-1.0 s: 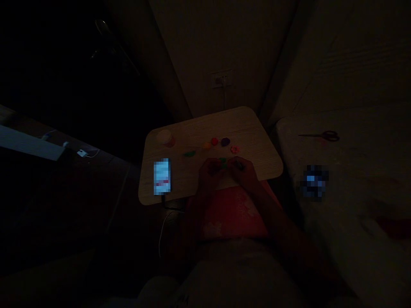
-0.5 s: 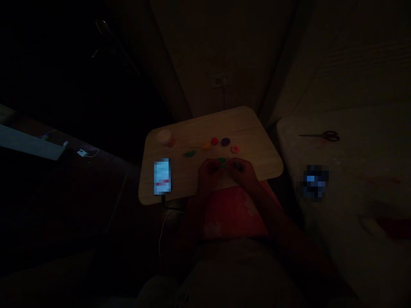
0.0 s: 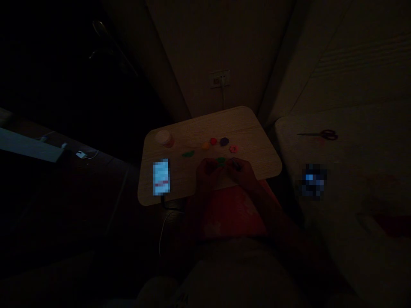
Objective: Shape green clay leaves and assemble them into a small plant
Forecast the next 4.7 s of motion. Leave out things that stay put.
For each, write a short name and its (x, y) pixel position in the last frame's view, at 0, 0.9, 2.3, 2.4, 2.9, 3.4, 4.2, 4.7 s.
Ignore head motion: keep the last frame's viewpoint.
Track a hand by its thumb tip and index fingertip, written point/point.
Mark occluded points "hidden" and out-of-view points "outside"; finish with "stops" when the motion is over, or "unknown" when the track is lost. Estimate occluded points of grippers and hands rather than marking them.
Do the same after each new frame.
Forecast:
left hand: (223, 168)/(215, 165) (224, 165)/(219, 170) stops

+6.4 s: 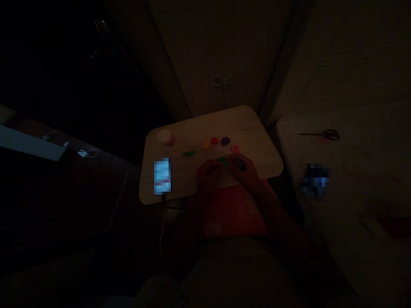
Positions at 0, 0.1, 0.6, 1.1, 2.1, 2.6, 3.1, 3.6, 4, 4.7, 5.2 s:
green clay piece: (223, 163) (224, 164) (222, 166) (222, 165) (222, 164) (223, 164) (222, 166) (222, 165) (222, 164) (231, 169) (231, 168)
teal sculpting tool: (240, 163) (240, 163) (238, 165) (239, 166) (239, 166) (239, 165) (237, 167) (236, 167) (238, 166) (247, 161) (249, 154)
left hand: (223, 167)/(222, 167) (223, 167)/(221, 168) (225, 169)/(214, 165) (226, 167)/(221, 169) (224, 166)/(220, 170) (225, 165)/(220, 169) (223, 165)/(219, 170) (222, 164)/(219, 169) (223, 165)/(218, 166) (218, 173)/(221, 171) (234, 187)/(239, 170)
right hand: (227, 167)/(228, 161) (226, 167)/(227, 161) (225, 168)/(226, 163) (227, 167)/(227, 162) (228, 164)/(227, 169) (227, 166)/(227, 167) (224, 168)/(224, 167) (223, 169)/(229, 172) (226, 165)/(228, 171) (240, 162)/(241, 164) (245, 154)/(241, 160)

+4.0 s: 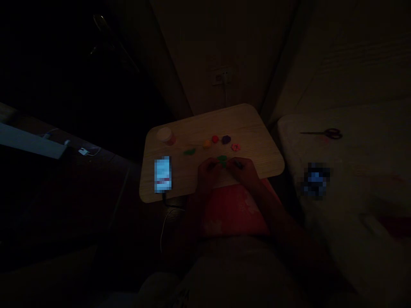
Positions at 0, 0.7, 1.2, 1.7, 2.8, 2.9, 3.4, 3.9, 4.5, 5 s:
green clay piece: (223, 163) (231, 167) (232, 167) (232, 167) (232, 166) (232, 166) hidden hidden (230, 166) (227, 165)
teal sculpting tool: (239, 165) (248, 160) (249, 153) (252, 152) (242, 174) stops
left hand: (223, 164)/(219, 165) (218, 172)/(221, 169) (234, 186)/(240, 168) (230, 179)/(233, 165) (229, 182)/(232, 168) (229, 182)/(231, 168) (228, 181)/(231, 168) (228, 181)/(231, 168) (229, 180)/(231, 168) (225, 180)/(227, 168)
right hand: (226, 164)/(229, 170) (240, 161)/(241, 163) (246, 153)/(242, 159) (247, 153)/(244, 160) (241, 176)/(232, 165) stops

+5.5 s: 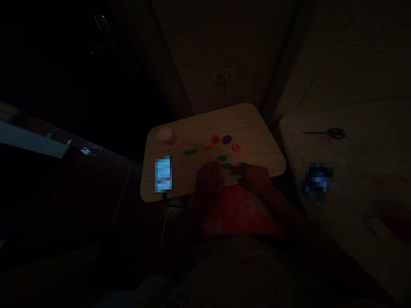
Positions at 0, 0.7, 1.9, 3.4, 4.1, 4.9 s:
teal sculpting tool: (238, 175) (256, 161) (239, 155) (239, 165) stops
left hand: (222, 178)/(222, 165) (222, 178)/(223, 164) (217, 166)/(217, 164) (225, 165)/(224, 166) stops
right hand: (239, 178)/(229, 166) (259, 148)/(246, 161) (237, 157)/(234, 155) (226, 164)/(225, 164) stops

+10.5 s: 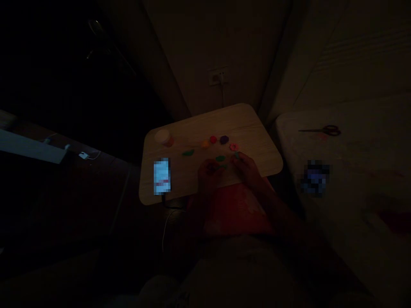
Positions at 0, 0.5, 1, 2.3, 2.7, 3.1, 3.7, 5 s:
teal sculpting tool: (236, 157) (237, 161) (237, 163) stops
right hand: (232, 159)/(232, 163) (228, 164)/(231, 168) (226, 166)/(226, 166) (226, 167)/(226, 165) (227, 166)/(227, 165) stops

